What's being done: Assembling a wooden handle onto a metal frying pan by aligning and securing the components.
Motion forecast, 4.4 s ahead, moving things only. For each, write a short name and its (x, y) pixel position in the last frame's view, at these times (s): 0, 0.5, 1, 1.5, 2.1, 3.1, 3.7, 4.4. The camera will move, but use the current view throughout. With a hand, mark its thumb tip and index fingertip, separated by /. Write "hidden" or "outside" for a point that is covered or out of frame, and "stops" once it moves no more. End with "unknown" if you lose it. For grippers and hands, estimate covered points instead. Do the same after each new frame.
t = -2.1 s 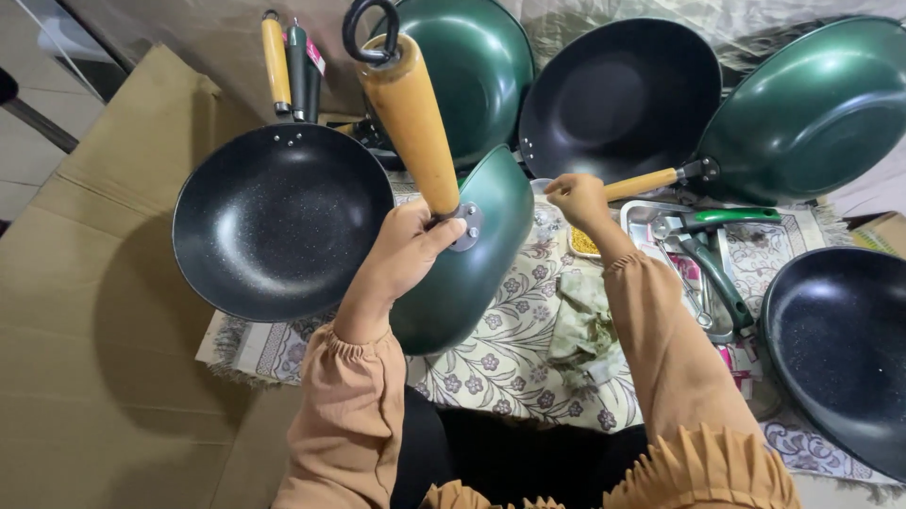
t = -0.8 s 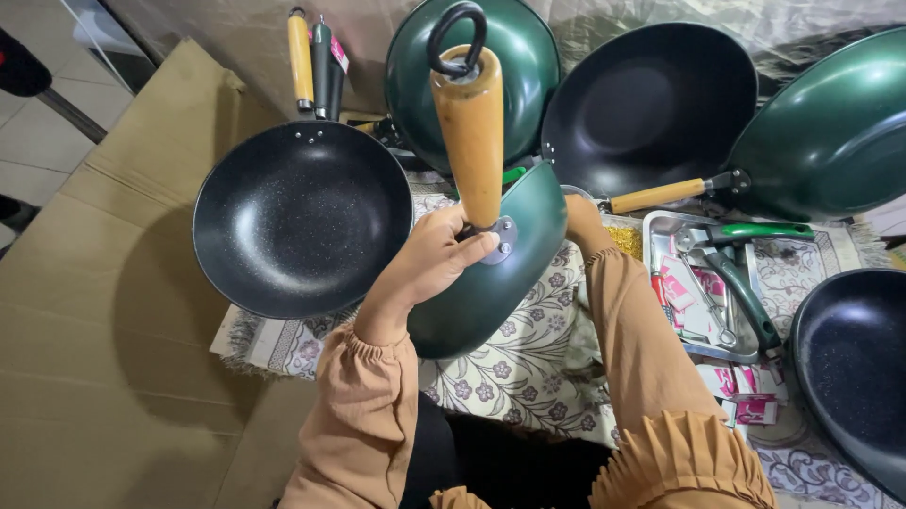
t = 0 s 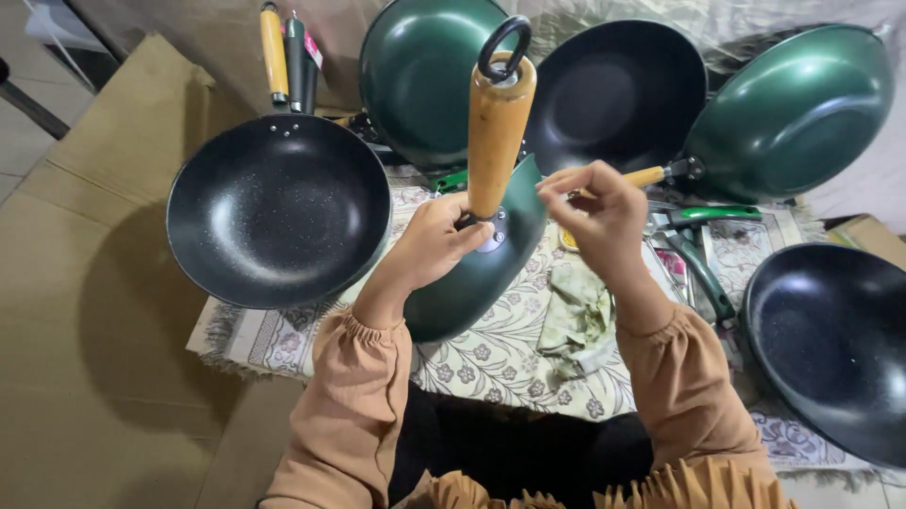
wooden handle with hanging loop: (495, 137) (502, 141) (502, 144) (504, 145) (513, 150) stops
right hand: (538, 193)/(553, 192) (506, 223)/(508, 219) (508, 220)/(504, 209) (515, 217)/(510, 183) (506, 219)/(513, 216) (513, 222)/(514, 220) (513, 222)/(516, 211) (513, 224)/(513, 221)

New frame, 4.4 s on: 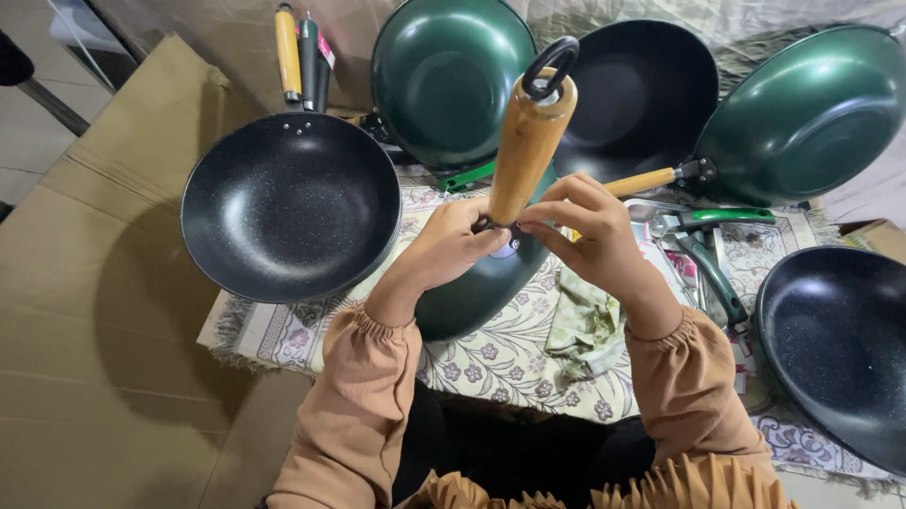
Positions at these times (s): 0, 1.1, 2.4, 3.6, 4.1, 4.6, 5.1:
green metal frying pan: (478, 283) (477, 279) (473, 281) (476, 275) (476, 275) (476, 272) (477, 256)
wooden handle with hanging loop: (528, 147) (522, 142) (515, 135) (514, 127) (516, 127) (511, 123) (475, 101)
left hand: (507, 234)/(505, 243) (507, 234)/(505, 246) (523, 222)/(502, 245) (519, 209)/(480, 244) (519, 211)/(485, 244) (517, 206)/(484, 242) (497, 190)/(460, 233)
right hand: (522, 221)/(522, 217) (517, 218)/(517, 211) (514, 216)/(516, 207) (526, 207)/(516, 213) (516, 210)/(513, 206) (515, 208)/(515, 202) (572, 174)/(573, 164)

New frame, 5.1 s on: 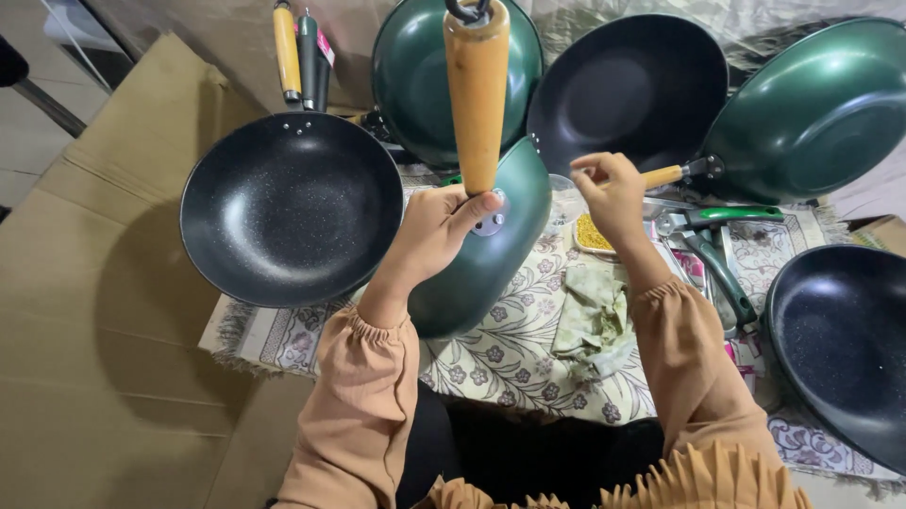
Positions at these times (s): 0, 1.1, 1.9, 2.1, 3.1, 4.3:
wooden handle with hanging loop: (478, 102) (473, 101) (479, 102) (481, 103) (484, 107) (508, 113)
left hand: (501, 193)/(463, 236) (496, 191)/(464, 235) (498, 190)/(464, 235) (499, 189)/(465, 235) (503, 193)/(466, 238) (518, 200)/(488, 239)
right hand: (575, 173)/(575, 164) (550, 203)/(551, 210) (548, 203)/(551, 211) (549, 204)/(552, 211) (549, 205)/(554, 212) (564, 136)/(568, 129)

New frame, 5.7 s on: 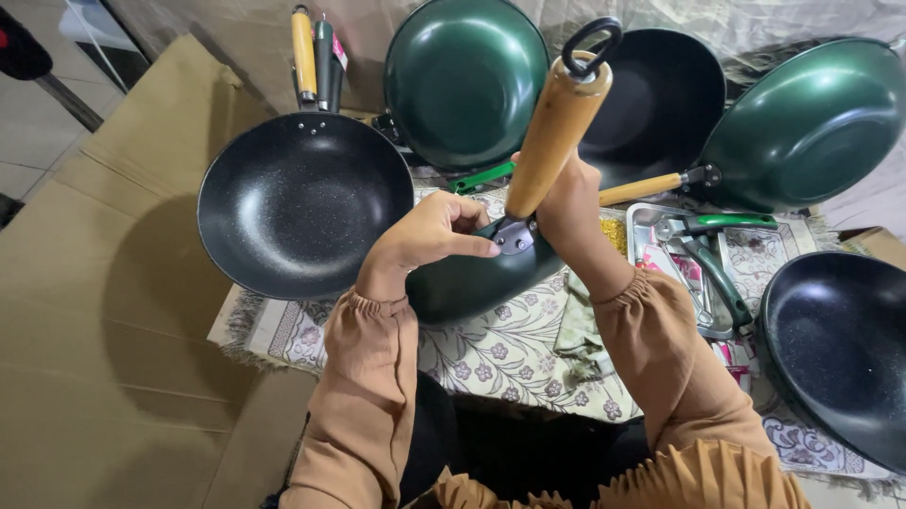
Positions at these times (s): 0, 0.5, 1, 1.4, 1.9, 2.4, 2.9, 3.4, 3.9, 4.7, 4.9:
green metal frying pan: (484, 276) (497, 283) (499, 283) (501, 283) (500, 284) (499, 282) (497, 283) (495, 281) (494, 273) (481, 251) (478, 248)
wooden handle with hanging loop: (555, 139) (599, 185) (598, 185) (601, 185) (602, 180) (602, 181) (610, 188) (608, 170) (601, 164) (520, 80) (508, 78)
left hand: (495, 250)/(487, 242) (508, 270)/(503, 257) (509, 267)/(501, 257) (508, 270)/(502, 257) (507, 269)/(498, 255) (508, 272)/(500, 254) (509, 268)/(501, 251) (510, 264)/(507, 241) (512, 252)/(506, 241) (497, 208)/(484, 208) (492, 202)/(483, 206)
right hand: (518, 157)/(533, 160) (515, 223)/(512, 208) (513, 232)/(499, 228) (516, 240)/(498, 243) (510, 251)/(497, 259) (508, 254)/(493, 261) (505, 239)/(495, 247) (534, 236)/(497, 203) (531, 224)/(499, 191) (559, 192)/(556, 184) (546, 206)/(541, 201)

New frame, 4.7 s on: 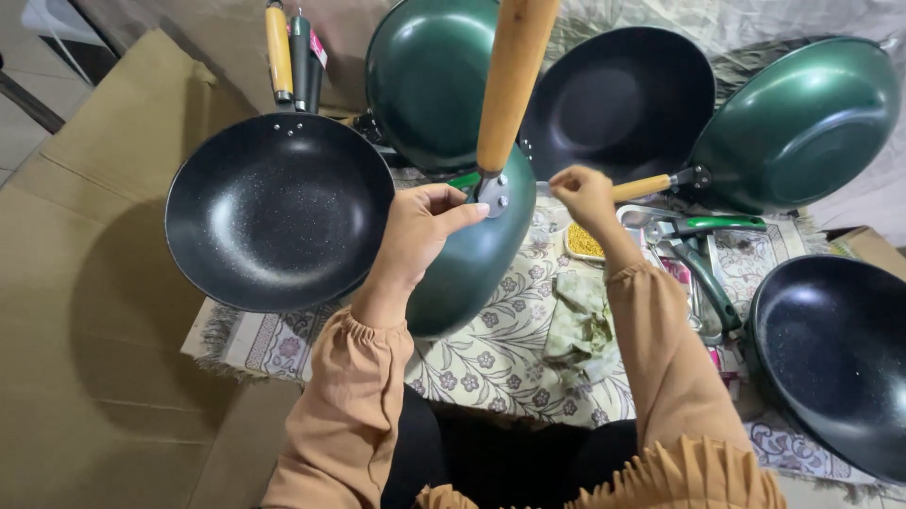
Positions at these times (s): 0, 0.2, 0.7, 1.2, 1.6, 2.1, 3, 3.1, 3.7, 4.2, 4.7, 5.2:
wooden handle with hanging loop: (512, 78) (500, 76) (490, 77) (505, 80) (501, 82) (501, 82) (534, 78) (539, 79) (540, 81) (550, 86) stops
left hand: (490, 210)/(477, 210) (485, 204)/(475, 208) (479, 195)/(471, 201) (483, 200)/(473, 205) (481, 200)/(471, 205) (479, 201)/(471, 206) (489, 202)/(483, 205) (493, 203)/(485, 207) (492, 204)/(490, 210) (499, 207)/(493, 211) stops
right hand: (552, 190)/(549, 182) (539, 204)/(534, 200) (540, 225)/(540, 225) (533, 234)/(532, 235) (532, 232)/(539, 232) (535, 231)/(540, 232) (508, 193)/(514, 186) (504, 196)/(508, 191) (505, 205)/(506, 199) (506, 202)/(505, 199) (505, 208)/(510, 209) (512, 205)/(506, 199)

